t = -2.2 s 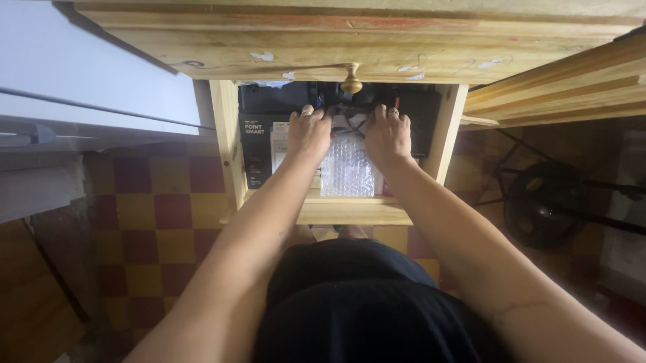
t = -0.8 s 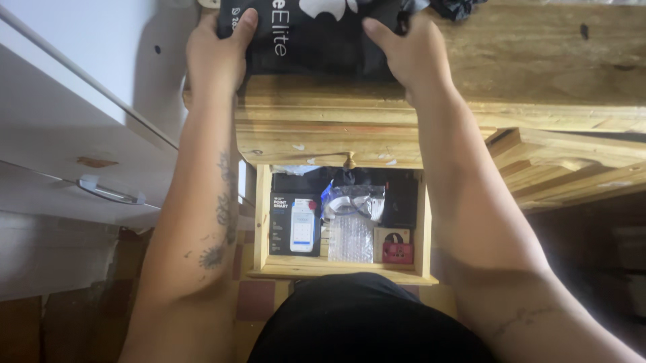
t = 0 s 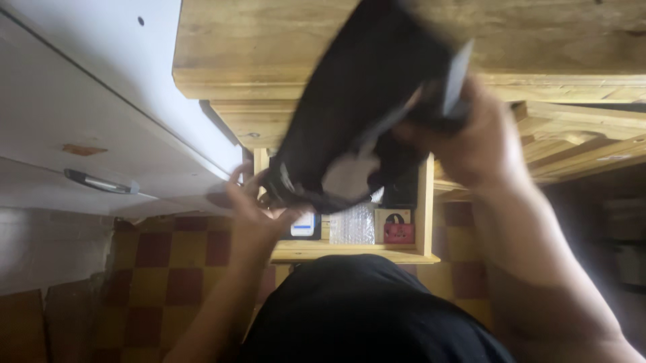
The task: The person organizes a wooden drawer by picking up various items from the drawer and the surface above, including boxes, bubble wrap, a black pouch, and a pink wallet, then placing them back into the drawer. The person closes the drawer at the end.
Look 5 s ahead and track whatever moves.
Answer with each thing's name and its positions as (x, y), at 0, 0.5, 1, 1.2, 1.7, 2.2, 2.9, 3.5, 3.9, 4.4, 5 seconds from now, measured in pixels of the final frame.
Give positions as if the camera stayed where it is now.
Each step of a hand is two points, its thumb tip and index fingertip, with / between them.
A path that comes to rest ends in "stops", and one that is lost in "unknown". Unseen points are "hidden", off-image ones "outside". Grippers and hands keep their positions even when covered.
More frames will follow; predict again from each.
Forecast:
black plastic bag with Apple logo: (361, 116) (333, 215) (336, 233) (326, 239) (320, 213) (316, 199) (291, 210) (291, 209) (301, 164) stops
wooden drawer: (345, 204) (345, 204) (345, 204) (345, 204) (345, 204) (345, 204) (345, 204) (345, 204) (345, 204) (342, 205) (347, 187)
left hand: (308, 206)/(255, 161) (320, 220)/(320, 217) (309, 211)/(313, 226) (297, 211)/(305, 214) (287, 183)/(286, 177) (305, 204)/(294, 188) (289, 232)/(273, 210) (305, 237)/(304, 202) (243, 246)/(244, 254) (259, 252)/(269, 247) (245, 210)/(266, 215)
right hand: (397, 129)/(413, 99) (361, 214)/(367, 183) (366, 224)/(353, 220) (356, 244)/(346, 228) (336, 232)/(344, 191) (322, 206)/(332, 190) (306, 222)/(322, 216) (333, 235)/(342, 231) (445, 249)/(443, 255) (436, 254)/(427, 256) (450, 213)/(440, 216)

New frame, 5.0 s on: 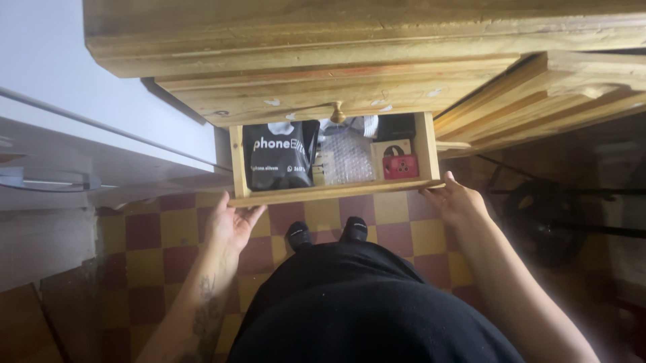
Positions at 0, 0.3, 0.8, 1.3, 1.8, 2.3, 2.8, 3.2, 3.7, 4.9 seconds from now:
wooden drawer: (335, 156) (332, 145) (332, 137) (329, 137) (331, 133) (334, 152) (324, 137) (326, 140) (334, 173) (333, 133)
left hand: (224, 193)/(249, 195) (214, 167)/(240, 163) (216, 143)/(239, 141) (224, 144)/(232, 142) (241, 133)/(240, 140) (246, 188)/(245, 186) (241, 147)/(240, 148) (247, 155)/(246, 158) (263, 224)/(266, 224) (230, 148)/(238, 149)
right hand: (449, 174)/(439, 177) (447, 154)/(439, 155) (444, 129)/(441, 132) (439, 123)/(437, 130) (430, 120)/(435, 126) (442, 176)/(441, 179) (422, 133)/(419, 143) (430, 141)/(436, 146) (431, 217)/(438, 217) (435, 135)/(433, 130)

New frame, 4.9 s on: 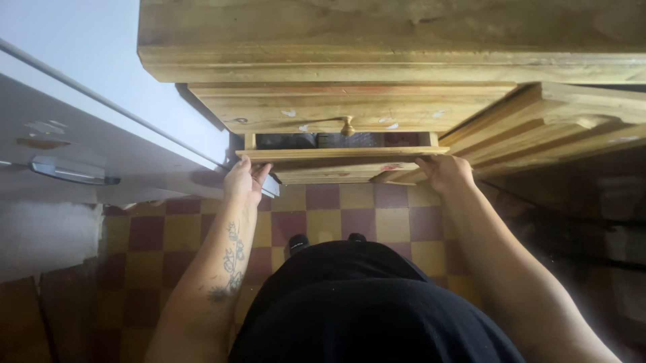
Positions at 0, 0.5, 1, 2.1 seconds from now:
left hand: (245, 157)/(252, 157) (244, 148)/(252, 151) (244, 143)/(246, 144) (274, 163)/(241, 144)
right hand: (437, 157)/(435, 152) (436, 146)/(436, 144) (440, 146)/(435, 143) (404, 157)/(434, 135)

